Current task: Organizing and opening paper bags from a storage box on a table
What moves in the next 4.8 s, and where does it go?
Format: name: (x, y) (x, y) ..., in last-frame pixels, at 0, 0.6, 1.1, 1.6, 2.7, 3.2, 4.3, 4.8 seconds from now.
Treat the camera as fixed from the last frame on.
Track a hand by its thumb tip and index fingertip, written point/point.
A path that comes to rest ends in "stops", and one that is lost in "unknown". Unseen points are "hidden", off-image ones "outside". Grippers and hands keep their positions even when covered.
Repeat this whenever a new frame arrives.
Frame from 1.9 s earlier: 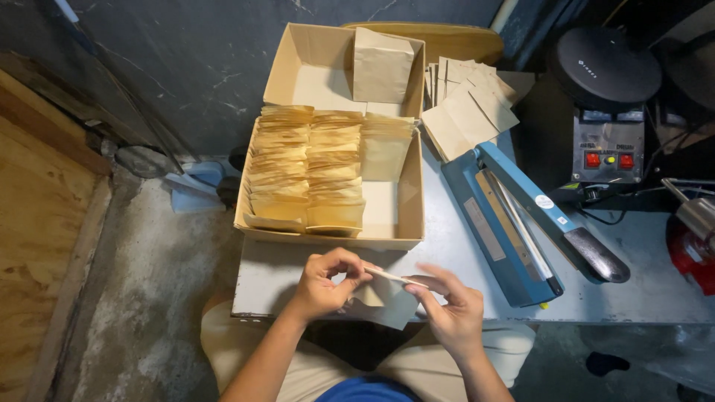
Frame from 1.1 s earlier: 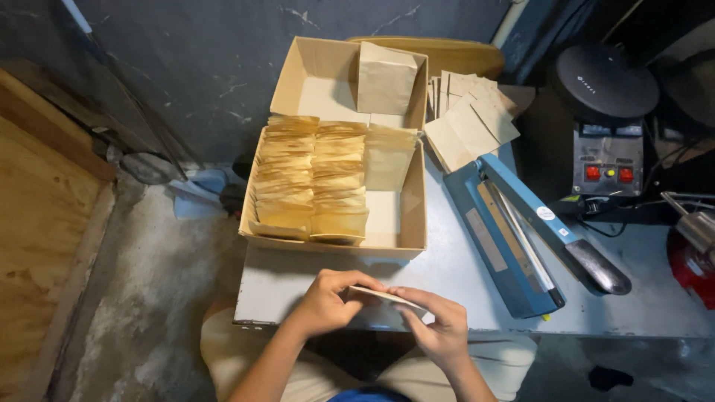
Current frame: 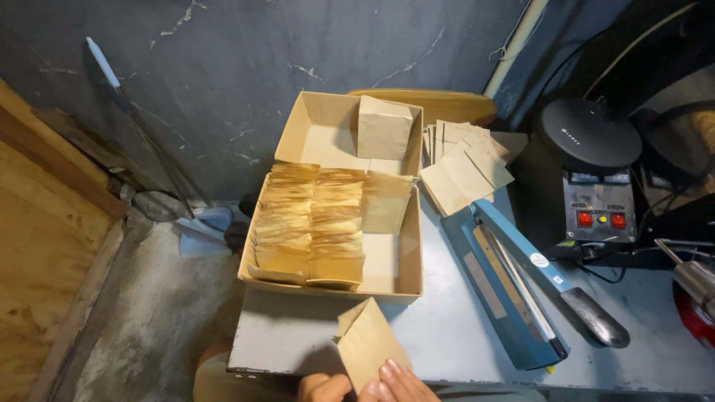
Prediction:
folded brown paper bag: (371, 346) (367, 103) (380, 150) (385, 152) (384, 146) stops
brown paper bag: (458, 181) (458, 181) (458, 181) (458, 181) (458, 181) (458, 181) (482, 174) (470, 261)
left hand: (370, 380)/(357, 401) (309, 124)/(320, 124) (374, 136)/(372, 136) (385, 143)/(391, 127) (379, 194)/(377, 185) (403, 190)/(402, 184) (451, 171)/(441, 171) (427, 305)/(421, 312)
right hand: (374, 387)/(381, 382) (402, 345)/(413, 328) unknown

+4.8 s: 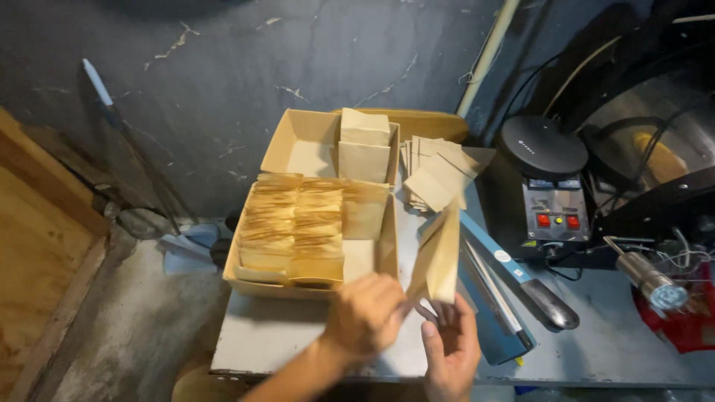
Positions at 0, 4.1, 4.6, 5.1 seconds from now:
brown paper bag: (439, 259) outside outside (345, 369)
left hand: (401, 302)/(395, 307) (311, 397)/(361, 336) (293, 393)/(343, 346) (249, 390)/(282, 326)

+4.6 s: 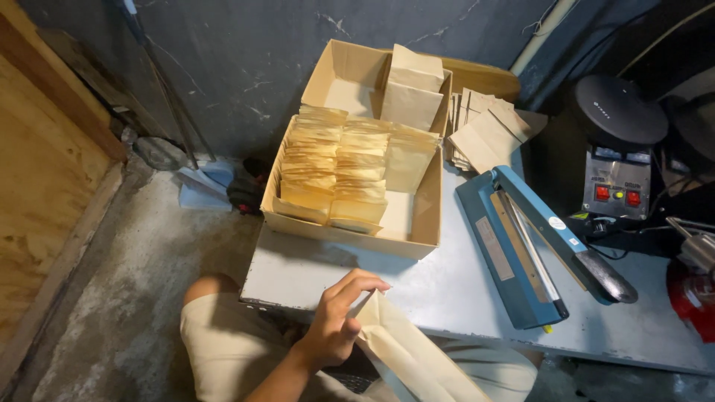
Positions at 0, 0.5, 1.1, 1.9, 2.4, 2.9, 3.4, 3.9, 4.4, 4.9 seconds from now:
brown paper bag: (411, 352) (389, 312) (362, 278) stops
bunch of yellowish sachets: hidden hidden (407, 162) (407, 162) (405, 162) (405, 168) (410, 177) (458, 238) (427, 279) (424, 297)
left hand: (350, 326)/(388, 290) (301, 318)/(325, 264) (277, 304)/(287, 242) (275, 297)/(287, 247) (275, 294)/(286, 246) (273, 293)/(288, 246) (274, 295)/(287, 245) (265, 304)/(275, 254) (451, 381)/(369, 259) (399, 303)/(390, 264)

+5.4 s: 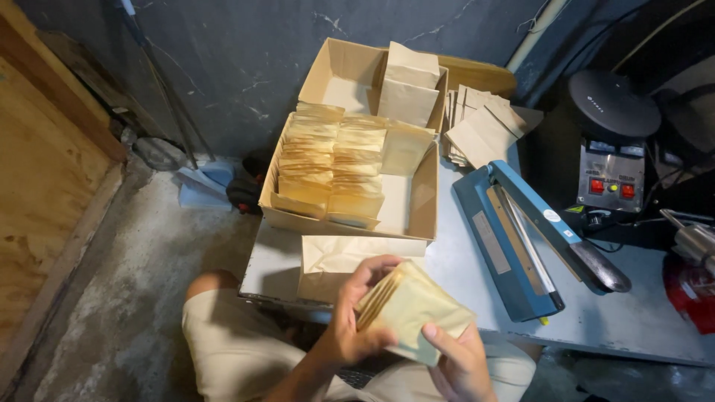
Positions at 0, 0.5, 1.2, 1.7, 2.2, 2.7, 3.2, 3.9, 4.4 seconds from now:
brown paper bag: (352, 262) (352, 262) (352, 262) (352, 262) (352, 262) (352, 262) (352, 262) (331, 261) (317, 260)
bunch of yellowish sachets: (413, 313) (400, 335) (405, 340) (445, 334) (472, 292) (421, 321) (482, 302) (423, 312) (403, 314)
left hand: (391, 341)/(399, 262) (392, 349)/(412, 313) (414, 349)/(418, 312) (397, 341)/(385, 281) (306, 288)/(278, 272) (410, 319)/(408, 296) (378, 320)/(360, 301) (368, 305)/(328, 273) (353, 310)/(332, 287)
right hand: (427, 327)/(418, 286) (424, 344)/(425, 319) (421, 347)/(435, 327) (457, 340)/(450, 312) (478, 297)/(483, 279) (426, 336)/(427, 307) (479, 308)/(488, 303) (419, 321)/(430, 304) (401, 322)/(409, 305)

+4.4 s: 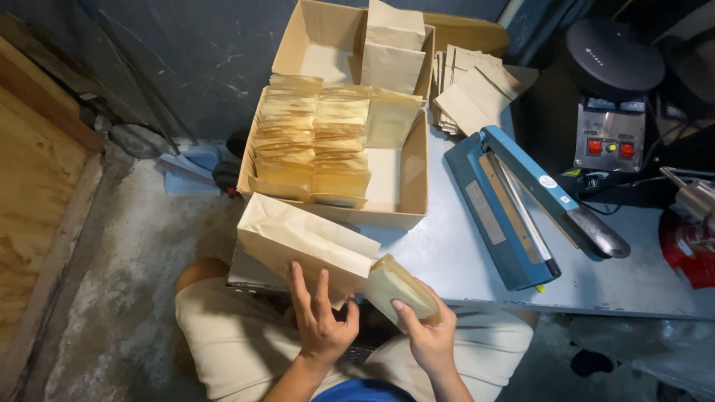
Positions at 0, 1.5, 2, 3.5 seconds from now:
brown paper bag: (306, 246) (273, 228) (253, 226) (481, 243)
bunch of yellowish sachets: (399, 293) (394, 284) (391, 285) (515, 341)
left hand: (347, 293)/(323, 273) (328, 259)/(305, 248) (298, 267)/(295, 256) (495, 342)/(503, 335)
right hand: (397, 302)/(404, 284) (396, 294)/(403, 276) (394, 295)/(400, 275) (481, 323)/(499, 306)

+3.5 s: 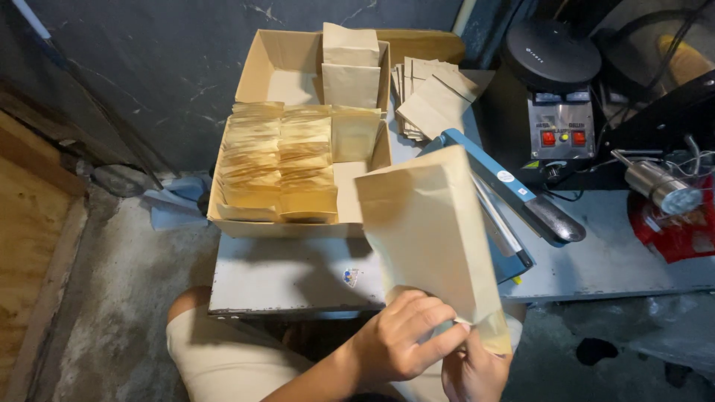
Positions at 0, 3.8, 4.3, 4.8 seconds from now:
brown paper bag: (430, 240) (397, 345) (400, 347) (378, 351)
left hand: (454, 333)/(461, 326) (348, 330)/(352, 301) (339, 332)/(339, 314) (317, 330)/(324, 313)

